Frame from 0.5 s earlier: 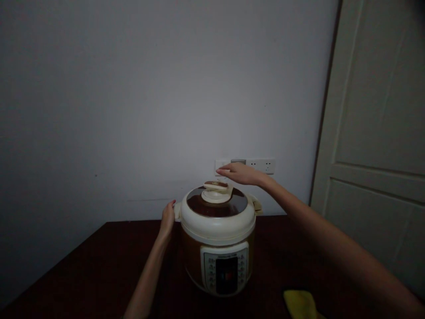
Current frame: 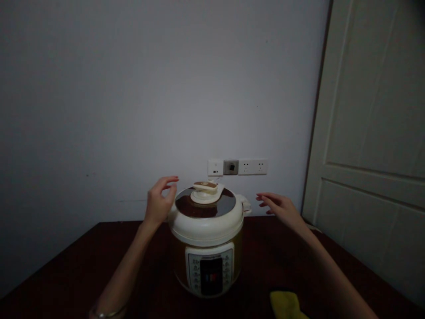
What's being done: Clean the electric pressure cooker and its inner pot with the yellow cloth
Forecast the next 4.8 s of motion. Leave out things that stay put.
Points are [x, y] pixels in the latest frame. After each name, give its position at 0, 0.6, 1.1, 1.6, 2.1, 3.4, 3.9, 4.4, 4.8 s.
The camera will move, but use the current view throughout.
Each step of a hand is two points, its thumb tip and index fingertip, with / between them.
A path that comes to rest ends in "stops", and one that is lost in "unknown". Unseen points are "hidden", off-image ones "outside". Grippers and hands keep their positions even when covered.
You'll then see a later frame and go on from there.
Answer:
yellow cloth with grey back: [287, 307] [287, 307] [287, 307] [287, 307] [287, 307] [287, 307] [287, 307] [287, 307] outside
left hand: [175, 184]/[179, 181] [215, 189]/[212, 188] [218, 192]/[211, 188] [218, 191]/[212, 188] [220, 189]/[212, 186] [221, 187]/[207, 183] [221, 187]/[206, 183] [221, 186]/[207, 182] [220, 186]/[207, 174]
right hand: [262, 197]/[255, 196] [247, 210]/[245, 197] [247, 211]/[243, 199] [253, 207]/[251, 195] [256, 205]/[254, 195] [254, 208]/[252, 196] [255, 209]/[254, 197] [273, 276]/[269, 265] outside/[262, 289]

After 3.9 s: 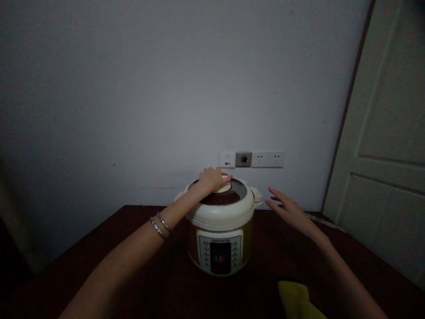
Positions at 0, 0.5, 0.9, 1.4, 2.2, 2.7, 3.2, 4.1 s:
yellow cloth with grey back: [299, 302] [299, 302] outside outside [249, 303] stops
left hand: [232, 177]/[218, 173] [232, 177]/[218, 173] [232, 177]/[218, 164] [229, 170]/[217, 162] [181, 183]/[178, 205] [183, 188]/[182, 204] [183, 191]/[181, 205] [184, 195]/[180, 203]
right hand: [267, 201]/[266, 188] [282, 265]/[280, 255] [292, 313]/[270, 276] outside/[215, 313] [261, 189]/[262, 192] [256, 192]/[257, 195] stops

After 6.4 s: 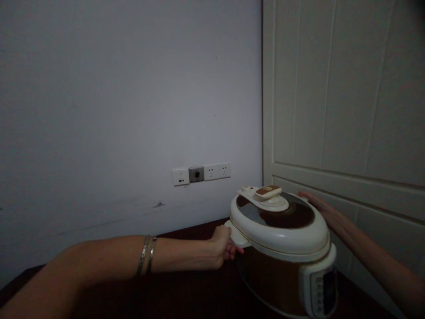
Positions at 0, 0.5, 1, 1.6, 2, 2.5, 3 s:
left hand: [228, 232]/[239, 238] [228, 231]/[240, 243] [205, 249]/[210, 255] [131, 297]/[133, 290] outside/[130, 314] outside/[137, 311] outside/[138, 309]

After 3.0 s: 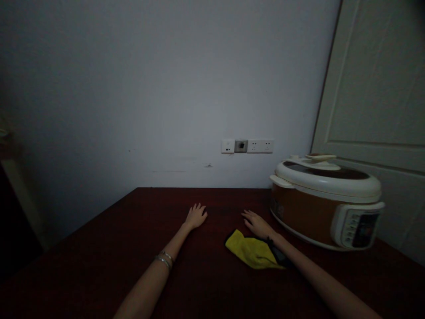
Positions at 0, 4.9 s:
electric pressure cooker: [323, 204] [181, 203]
white and brown cooker lid: [325, 175] [184, 155]
left hand: [207, 212]/[205, 206] [123, 170]/[127, 170]
right hand: [244, 221]/[241, 214] [217, 158]/[210, 154]

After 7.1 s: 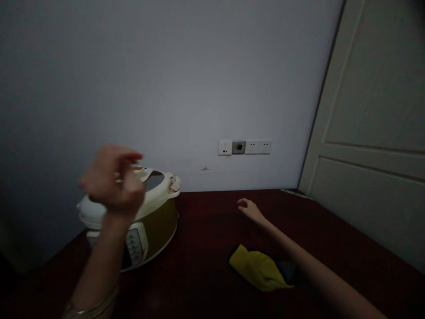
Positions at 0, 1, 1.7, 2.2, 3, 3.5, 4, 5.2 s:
yellow cloth with grey back: [261, 269] [261, 269] [262, 268] [237, 242] [239, 255] [239, 255] [244, 265] [250, 280]
left hand: [133, 169]/[141, 167] [208, 224]/[201, 216] [243, 264]/[249, 258] [234, 220]/[235, 220] [212, 265]/[219, 255] [210, 248]/[213, 250] unknown
right hand: [239, 208]/[238, 203] [250, 226]/[247, 220] [251, 225]/[246, 218] [250, 259]/[240, 245] [265, 264]/[251, 254] [267, 248]/[258, 245] [280, 273]/[273, 273] [254, 248]/[245, 225]

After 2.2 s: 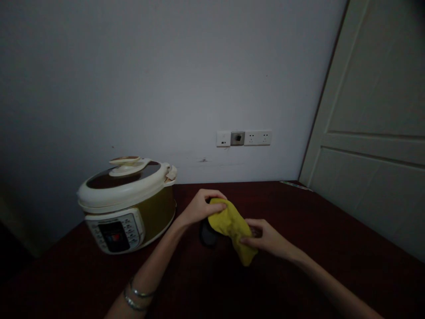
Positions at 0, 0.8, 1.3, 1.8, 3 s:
yellow cloth with grey back: [230, 227] [234, 241] [233, 240] [237, 250] [242, 263]
left hand: [225, 206]/[228, 206] [207, 249]/[214, 241] [205, 234]/[209, 236] unknown
right hand: [241, 242]/[233, 230] [258, 249]/[245, 240] [261, 234]/[252, 232] [272, 257]/[266, 257] [247, 234]/[240, 213]

